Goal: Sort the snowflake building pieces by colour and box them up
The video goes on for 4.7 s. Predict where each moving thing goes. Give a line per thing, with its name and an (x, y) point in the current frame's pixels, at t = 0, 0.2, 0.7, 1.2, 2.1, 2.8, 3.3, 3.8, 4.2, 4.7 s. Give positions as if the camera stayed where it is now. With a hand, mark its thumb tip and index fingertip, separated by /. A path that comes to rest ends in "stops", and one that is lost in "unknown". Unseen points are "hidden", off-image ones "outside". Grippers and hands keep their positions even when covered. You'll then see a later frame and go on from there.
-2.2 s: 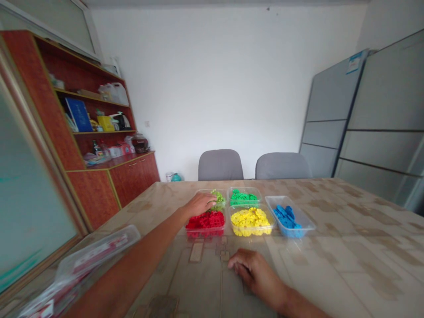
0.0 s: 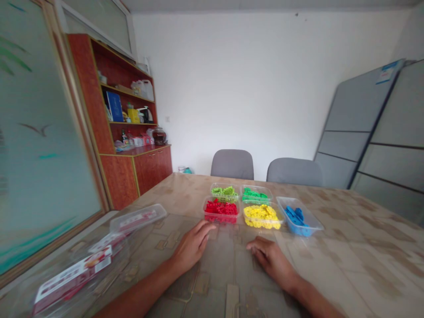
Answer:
clear tub of blue snowflake pieces: (299, 218) (299, 218) (299, 218) (307, 226) (251, 288) stops
plain translucent lid: (138, 218) (138, 218) (138, 218) (138, 218) (138, 218) (134, 219) (164, 205) (227, 267) (236, 278) (252, 281)
left hand: (207, 235)/(218, 229) (208, 237)/(220, 233) (208, 240)/(221, 237) (208, 240)/(221, 239) (219, 242)/(227, 244) (172, 222)/(174, 213) (175, 206)/(177, 206) (250, 303)/(247, 300) outside/(260, 306) (222, 251)/(219, 256)
right hand: (252, 249)/(246, 253) (259, 240)/(253, 243) (314, 218)/(313, 216) (339, 223)/(331, 224) (261, 247)/(258, 250) (258, 251)/(259, 260) (258, 244)/(263, 257) (257, 241)/(256, 255) (258, 248)/(256, 252) (266, 250)/(274, 263)

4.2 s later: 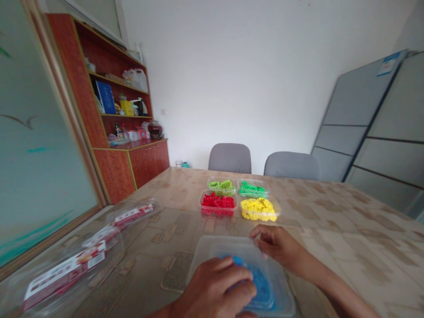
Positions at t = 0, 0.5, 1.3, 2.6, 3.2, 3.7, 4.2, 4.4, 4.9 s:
clear tub of blue snowflake pieces: (255, 283) (246, 282) (247, 284) (252, 285) (254, 285) (244, 286) (239, 283) (246, 282) (317, 245)
plain translucent lid: (232, 269) (247, 271) (247, 274) (251, 274) (255, 277) (245, 277) (240, 275) (248, 274) (320, 237)
left hand: outside/(255, 296) (218, 243)/(215, 248) (219, 251)/(215, 246) outside/(251, 265) outside/(245, 246) outside/(238, 246) outside/(233, 244) outside/(237, 248) outside/(247, 262)
right hand: (254, 240)/(252, 243) (263, 242)/(270, 254) (263, 241)/(269, 257) (285, 304)/(256, 265) (270, 272)/(266, 229) outside/(243, 252) (252, 312)/(231, 250) (267, 314)/(239, 251) (326, 258)/(312, 226)

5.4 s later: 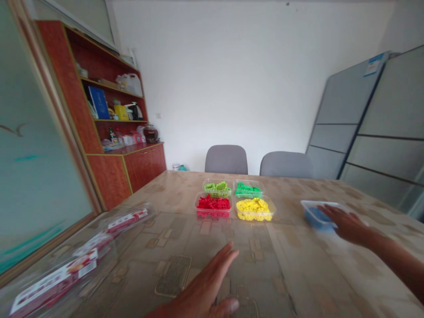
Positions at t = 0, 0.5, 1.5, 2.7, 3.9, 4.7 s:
small clear lid with pink label: (127, 219) (127, 219) (127, 219) (123, 221) (139, 214) (127, 217)
left hand: (232, 307)/(236, 255) (215, 280)/(225, 236) (147, 222)/(156, 211) (150, 223)/(159, 212) (149, 213)/(151, 202) (246, 248)/(247, 215)
right hand: (333, 227)/(317, 210) (315, 217)/(312, 207) (274, 210)/(271, 207) (272, 211)/(270, 209) (270, 208)/(268, 212) (272, 206)/(268, 204)

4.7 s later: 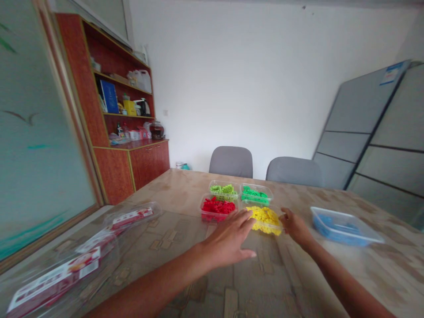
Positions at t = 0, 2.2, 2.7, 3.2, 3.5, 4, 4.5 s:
clear tub of yellow snowflake pieces: (264, 220) hidden (244, 314) stops
small clear lid with pink label: (96, 240) (100, 242) (102, 230) (111, 208) (181, 239) (246, 270) (248, 253)
left hand: (256, 258)/(257, 222) (93, 230)/(100, 231) (88, 217)/(101, 213) (97, 196)/(104, 185) (170, 211)/(174, 195) (230, 237)/(239, 220) (226, 233)/(227, 211)

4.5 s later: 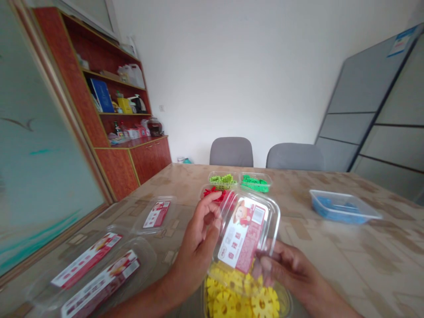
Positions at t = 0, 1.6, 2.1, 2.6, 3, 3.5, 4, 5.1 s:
small clear lid with pink label: (243, 234) (157, 214) stops
large clear lid with maroon label: (101, 286) (101, 286) (103, 288) (151, 278) (204, 267) (227, 275) (241, 277) (243, 279)
left hand: (220, 218)/(222, 198) (142, 208)/(139, 208) (126, 246)/(123, 252) unknown
right hand: (261, 260)/(250, 260) (266, 245)/(261, 243) (264, 245)/(260, 246) (266, 244)/(260, 247) (266, 242)/(258, 239) (262, 250)/(253, 241) (268, 260)/(272, 260) (257, 238)/(261, 255)

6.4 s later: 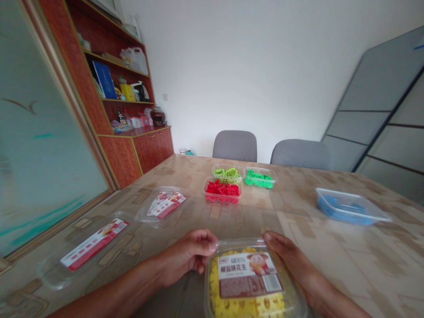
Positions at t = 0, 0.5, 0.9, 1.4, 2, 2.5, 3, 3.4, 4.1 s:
clear tub of yellow snowflake pieces: (250, 286) (251, 287) (250, 286) (251, 286) (251, 285) (251, 282) (244, 277) stops
large clear lid with maroon label: (250, 274) (249, 271) (248, 270) (251, 272) (249, 268) (248, 266) (219, 219) (162, 231) (157, 234)
large clear lid with red label: (94, 244) (94, 244) (94, 244) (94, 244) (94, 244) (94, 244) (94, 244) (92, 240) (89, 236)
left hand: (219, 249)/(216, 248) (220, 243)/(219, 247) (218, 248)/(213, 248) (217, 252)/(216, 249) (220, 245)/(218, 244) (217, 238)/(219, 238) (192, 204)/(195, 198) (148, 212)/(148, 211) (83, 220)/(80, 227)
right hand: (264, 234)/(264, 248) (264, 234)/(260, 241) (264, 234)/(260, 243) (265, 235)/(262, 240) (266, 233)/(261, 240) (267, 231)/(263, 244) (262, 242)/(258, 243) (261, 237)/(260, 243) (263, 235)/(262, 243)

